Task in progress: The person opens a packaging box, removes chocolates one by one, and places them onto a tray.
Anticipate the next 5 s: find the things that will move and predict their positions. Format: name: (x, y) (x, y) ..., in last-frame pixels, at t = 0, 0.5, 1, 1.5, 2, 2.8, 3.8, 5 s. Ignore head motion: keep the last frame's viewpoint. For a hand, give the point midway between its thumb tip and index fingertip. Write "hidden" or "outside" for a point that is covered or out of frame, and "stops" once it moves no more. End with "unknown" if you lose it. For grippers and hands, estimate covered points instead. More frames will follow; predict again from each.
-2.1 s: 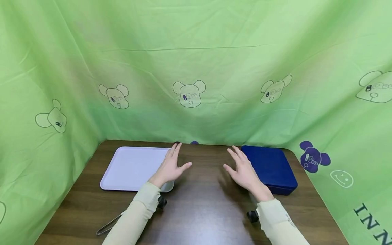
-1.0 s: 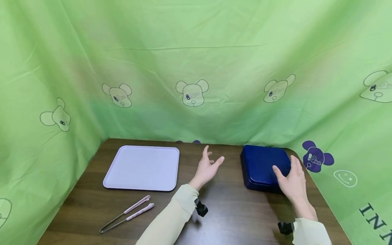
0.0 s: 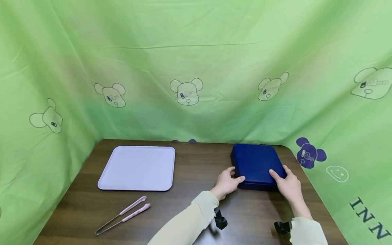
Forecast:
dark blue chocolate tin base: (257, 186) (247, 187) (232, 187) (218, 188) (207, 189) stops
dark blue square tin lid: (258, 163) (249, 164) (234, 164) (220, 164) (209, 166) stops
left hand: (250, 172) (242, 173) (226, 173) (212, 174) (201, 176) (197, 170) stops
right hand: (288, 167) (279, 169) (263, 168) (248, 168) (236, 169) stops

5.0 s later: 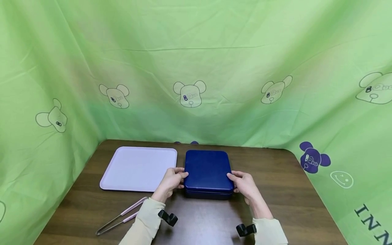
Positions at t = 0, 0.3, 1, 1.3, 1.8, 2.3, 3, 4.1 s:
dark blue square tin lid: (208, 169) (208, 169) (209, 170) (209, 169) (209, 167) (209, 165) (210, 164) (212, 154)
left hand: (197, 172) (197, 170) (197, 165) (197, 164) (196, 162) (194, 160) (195, 159) (196, 154)
right hand: (239, 173) (239, 172) (238, 167) (238, 166) (240, 165) (242, 161) (244, 161) (243, 156)

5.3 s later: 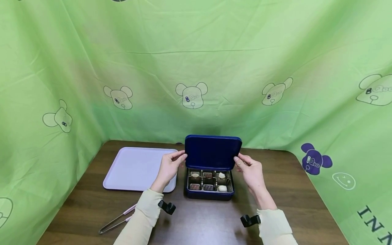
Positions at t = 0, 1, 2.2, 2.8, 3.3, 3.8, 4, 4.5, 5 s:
dark blue square tin lid: (212, 152) (211, 157) (212, 162) (218, 163) (238, 165) (258, 171) (261, 173) (264, 177) (262, 178)
left hand: (197, 153) (198, 155) (198, 158) (203, 158) (225, 160) (249, 169) (256, 171) (260, 176) (264, 183)
right hand: (246, 156) (245, 158) (244, 160) (250, 161) (269, 166) (288, 173) (292, 176) (296, 180) (296, 181)

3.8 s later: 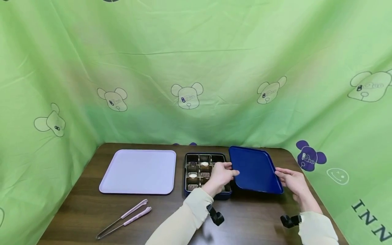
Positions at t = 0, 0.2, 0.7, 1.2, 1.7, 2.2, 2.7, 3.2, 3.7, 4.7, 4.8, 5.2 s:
dark blue square tin lid: (255, 170) (259, 172) (261, 176) stops
pink-tipped metal tongs: (124, 220) (124, 220) (124, 220) (124, 220) (124, 220) (124, 220) (124, 220) (124, 220) (124, 220) (132, 213) (132, 213) (135, 214)
left hand: (246, 168) (253, 169) (257, 175) (261, 182) (262, 184) (264, 182) (254, 162) (219, 155) (180, 168) (152, 209) (149, 214) (154, 213)
right hand: (284, 171) (288, 173) (292, 177) (292, 178) (292, 179) (293, 175) (284, 152) (260, 146) (241, 153) (238, 162) stops

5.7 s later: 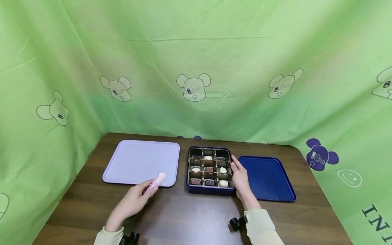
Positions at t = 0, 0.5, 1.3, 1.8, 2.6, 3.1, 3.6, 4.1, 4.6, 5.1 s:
pink-tipped metal tongs: (149, 189) (156, 180) (175, 159) (185, 155) (191, 153) (187, 148) (188, 149) (188, 150) (191, 152) (186, 140)
dark square chocolate: (196, 158) (196, 158) (196, 158) hidden hidden hidden hidden hidden (198, 151) (197, 136)
left hand: (167, 185) (173, 175) (189, 157) (199, 154) (200, 154) (203, 150) (203, 155) (206, 157) (200, 151) (196, 141)

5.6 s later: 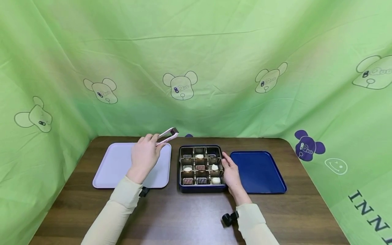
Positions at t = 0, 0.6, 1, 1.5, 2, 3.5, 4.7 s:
pink-tipped metal tongs: (159, 140) (140, 152) (139, 160) (142, 165) (142, 165) (182, 146) (194, 152)
dark square chocolate: (173, 131) (153, 143) (151, 152) (154, 158) (155, 158) hidden (154, 158)
left hand: (172, 139) (154, 151) (151, 161) (153, 166) (153, 166) (193, 146) (205, 152)

